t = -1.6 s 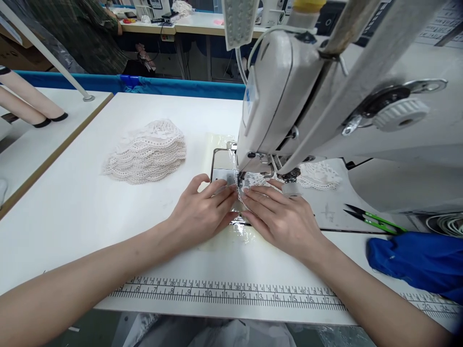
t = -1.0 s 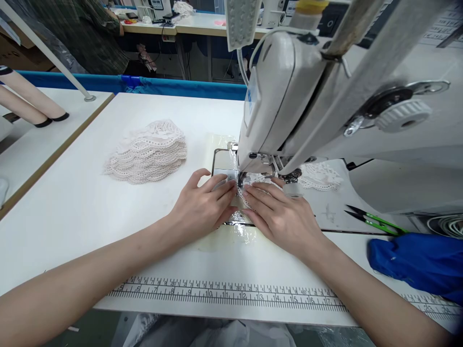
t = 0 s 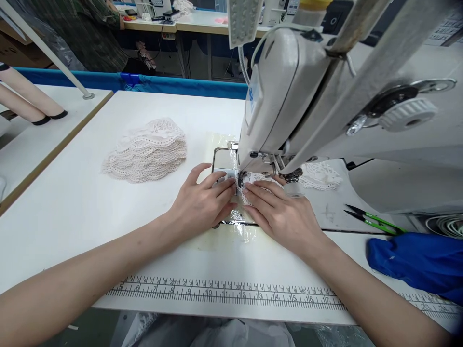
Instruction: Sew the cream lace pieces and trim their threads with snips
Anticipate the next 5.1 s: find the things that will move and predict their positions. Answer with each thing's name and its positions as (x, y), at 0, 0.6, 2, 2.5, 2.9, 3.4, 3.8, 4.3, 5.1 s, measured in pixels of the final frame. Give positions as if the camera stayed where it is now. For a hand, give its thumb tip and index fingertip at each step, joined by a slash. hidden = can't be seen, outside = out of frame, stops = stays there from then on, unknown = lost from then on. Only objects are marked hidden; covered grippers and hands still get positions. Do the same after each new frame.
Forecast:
cream lace piece: (245, 188) (246, 187) (231, 180) (233, 182) (232, 180) (232, 184) (237, 191) (236, 190) (235, 185)
left hand: (236, 200)/(239, 189) (235, 199)/(239, 187) (236, 201)/(240, 182) (241, 216)/(243, 198) (240, 217)/(244, 198) (232, 209)/(238, 206) (238, 196)/(241, 187) (236, 205)/(241, 202) (233, 210)/(243, 198)
right hand: (247, 203)/(246, 192) (246, 203)/(246, 189) (266, 207)/(243, 202) (271, 205)/(247, 200) (269, 205)/(246, 198) (251, 201)/(241, 199) (253, 188)/(249, 188) (249, 208)/(243, 209) (246, 214)/(242, 204)

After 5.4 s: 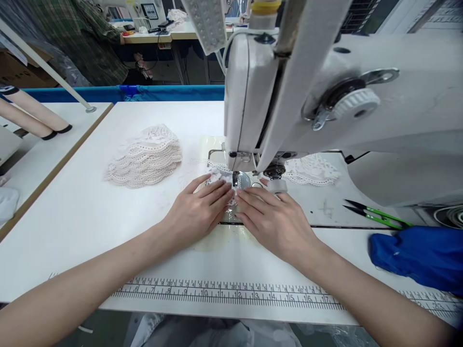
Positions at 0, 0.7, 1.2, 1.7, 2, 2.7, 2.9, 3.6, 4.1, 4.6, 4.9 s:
cream lace piece: (226, 183) (225, 179) (223, 180) (218, 169) (214, 166) (174, 231) (77, 282) (23, 295) (34, 293) (97, 137) (138, 150)
left hand: (227, 205)/(236, 193) (226, 203)/(236, 192) (227, 209)/(235, 197) (227, 202)/(234, 188) (228, 198)/(233, 181) (179, 207)/(183, 217) (131, 222)/(146, 230) (102, 237)/(118, 244) (85, 236)/(114, 234) (99, 111)/(106, 127) (129, 134)/(136, 133)
right hand: (240, 209)/(235, 200) (240, 206)/(236, 197) (240, 206)/(236, 197) (240, 201)/(238, 190) (245, 199)/(245, 189) (221, 221)/(217, 220) (178, 235)/(193, 232) (142, 212)/(173, 228) (100, 250)/(125, 243) (135, 118)/(146, 128) (166, 130)/(172, 137)

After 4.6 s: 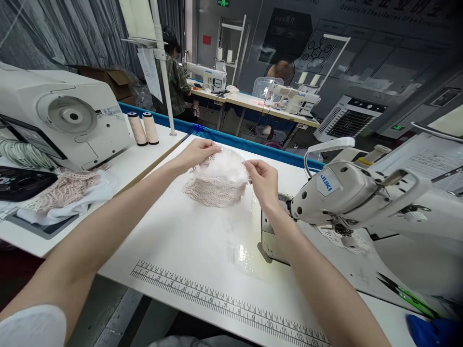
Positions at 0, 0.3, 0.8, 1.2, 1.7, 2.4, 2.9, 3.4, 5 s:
cream lace piece: (222, 169) (221, 179) (242, 189) (242, 189) (242, 189) hidden hidden hidden hidden
cream lace piece: hidden hidden hidden hidden (382, 242) (311, 307) (310, 291) (283, 260) (313, 331)
left hand: (220, 151)/(215, 160) (212, 164)/(213, 164) (225, 188)/(216, 184) (288, 255)/(285, 252) (302, 269)/(296, 265) (324, 328)/(316, 316) (326, 305)/(312, 293) (298, 272)/(288, 259) (305, 299)/(290, 290)
right hand: (247, 164)/(243, 170) (245, 172)/(243, 176) (291, 251)/(293, 255) (336, 236)/(330, 235) (408, 234)/(389, 235) (338, 278)/(334, 261) outside unknown

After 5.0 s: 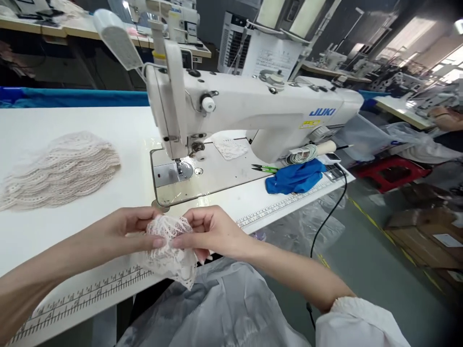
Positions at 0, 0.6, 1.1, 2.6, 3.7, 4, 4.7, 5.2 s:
cream lace piece: (172, 247) (162, 223) (170, 212) (184, 210) (187, 193) (187, 192) (187, 188) (179, 182)
left hand: (167, 227)/(168, 225) (173, 203)/(165, 202) (165, 192)/(170, 191) (170, 192)/(175, 184) (188, 191)/(183, 179) (188, 191)/(183, 179) (186, 189)/(182, 174) (170, 201)/(171, 207)
right hand: (171, 254)/(181, 240) (170, 203)/(177, 198) (184, 189)/(175, 186) (182, 182)/(184, 186) (192, 179)/(191, 172) (191, 179)/(190, 171) (192, 176)/(188, 168) (202, 189)/(203, 195)

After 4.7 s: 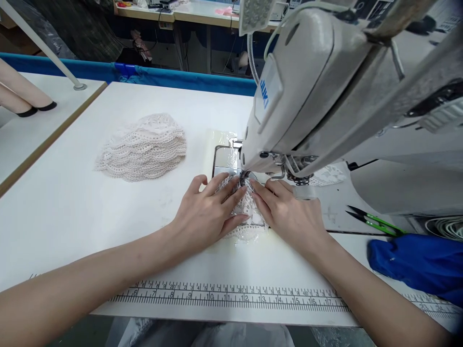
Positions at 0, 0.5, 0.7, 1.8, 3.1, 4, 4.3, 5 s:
cream lace piece: (246, 207) (241, 199) (244, 196) (250, 196) (243, 188) (246, 191) (247, 193) (242, 185)
left hand: (247, 212)/(246, 188) (225, 223)/(223, 227) (230, 216)/(230, 221) (252, 205)/(233, 219) (236, 200)/(246, 194) (238, 207)/(247, 202) stops
right hand: (256, 194)/(253, 180) (268, 221)/(267, 231) (261, 223)/(259, 219) (265, 196)/(255, 196) (263, 198)/(249, 196) (258, 203)/(250, 204) (261, 204)/(249, 204) (254, 201)/(249, 193)

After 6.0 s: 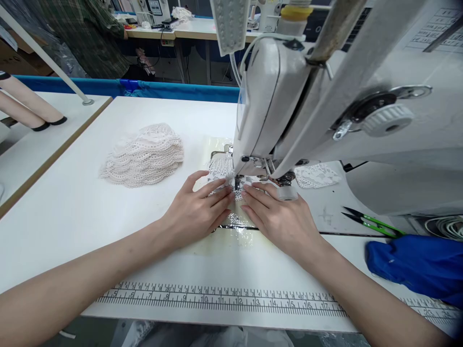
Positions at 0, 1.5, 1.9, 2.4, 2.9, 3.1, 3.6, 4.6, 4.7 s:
cream lace piece: (229, 175) (221, 176) (233, 209) (237, 211) (241, 211) (242, 210) (240, 207) (242, 200) (242, 201)
left hand: (229, 207)/(238, 199) (228, 204)/(222, 195) (227, 205)/(236, 197) (241, 226)/(241, 199) (245, 228)/(241, 199) (245, 227)/(243, 197) (238, 234)/(235, 215) (228, 211)/(238, 201) (228, 209)/(238, 199)
right hand: (247, 202)/(245, 194) (261, 188)/(264, 189) (252, 206)/(240, 204) (252, 200)/(245, 189) (251, 199)/(244, 184) (252, 198)/(246, 181) (249, 211)/(243, 206) (253, 213)/(241, 214) (252, 211)/(240, 212)

